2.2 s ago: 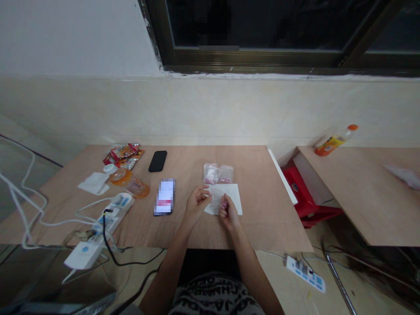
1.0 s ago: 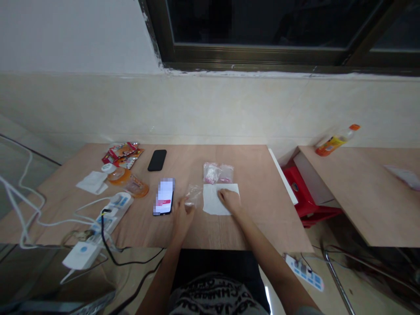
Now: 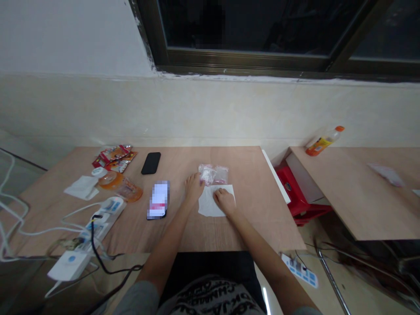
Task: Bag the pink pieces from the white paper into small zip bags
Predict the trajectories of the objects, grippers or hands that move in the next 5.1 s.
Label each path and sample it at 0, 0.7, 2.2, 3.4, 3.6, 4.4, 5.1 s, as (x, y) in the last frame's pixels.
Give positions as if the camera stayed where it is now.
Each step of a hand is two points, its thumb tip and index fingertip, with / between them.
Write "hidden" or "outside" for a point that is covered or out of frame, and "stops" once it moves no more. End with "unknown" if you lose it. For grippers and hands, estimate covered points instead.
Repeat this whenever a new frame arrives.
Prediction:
small clear zip bag: (206, 175) (194, 193) (212, 209) (210, 204) (212, 204) (215, 199) (209, 201)
left hand: (203, 181)/(201, 176) (199, 182)/(200, 181) (216, 204)/(213, 207) (206, 198)/(201, 207) (209, 199)/(207, 204) (206, 196)/(205, 197) (200, 194)/(200, 194)
right hand: (214, 195)/(216, 197) (215, 194)/(216, 196) (214, 198)/(217, 204) (215, 202)/(217, 210) (216, 200)/(217, 204) (229, 192)/(228, 195) (220, 195)/(214, 198)

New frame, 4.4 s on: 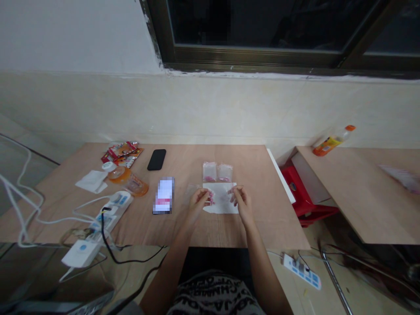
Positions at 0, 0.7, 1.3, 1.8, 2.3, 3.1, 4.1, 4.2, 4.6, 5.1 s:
small clear zip bag: (219, 196) (213, 198) (213, 200) (212, 199) (197, 189) (193, 193) stops
small pink pieces: (210, 199) (220, 200) (223, 204) (223, 206) (225, 198) hidden hidden hidden hidden hidden
left hand: (211, 192)/(209, 193) (205, 190)/(205, 190) (211, 195)/(206, 188) (210, 198)/(206, 187) (197, 195)/(191, 185) (190, 200)/(186, 192) (202, 190)/(204, 184) (208, 188)/(210, 182) (220, 185)/(226, 184) (221, 184)/(224, 183)
right hand: (233, 189)/(232, 193) (224, 192)/(218, 195) (222, 194)/(221, 204) (223, 193)/(225, 203) unknown

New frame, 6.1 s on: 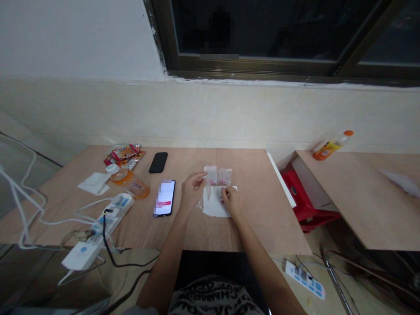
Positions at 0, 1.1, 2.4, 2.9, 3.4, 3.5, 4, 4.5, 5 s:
small clear zip bag: (206, 191) (216, 203) (219, 205) (215, 201) stops
left hand: (206, 180)/(207, 174) (210, 196)/(211, 195) (213, 204)/(214, 208) (218, 210)/(211, 189) (213, 207)/(209, 191) (213, 206)/(209, 191) (212, 204)/(208, 189) (216, 209)/(205, 182) (211, 202)/(206, 185)
right hand: (222, 188)/(223, 196) (219, 200)/(220, 207) (224, 201)/(224, 207) (224, 200)/(221, 203) (226, 199)/(225, 199) (227, 198)/(227, 197) (222, 200)/(222, 203) (227, 195)/(221, 196) (226, 195)/(224, 198)

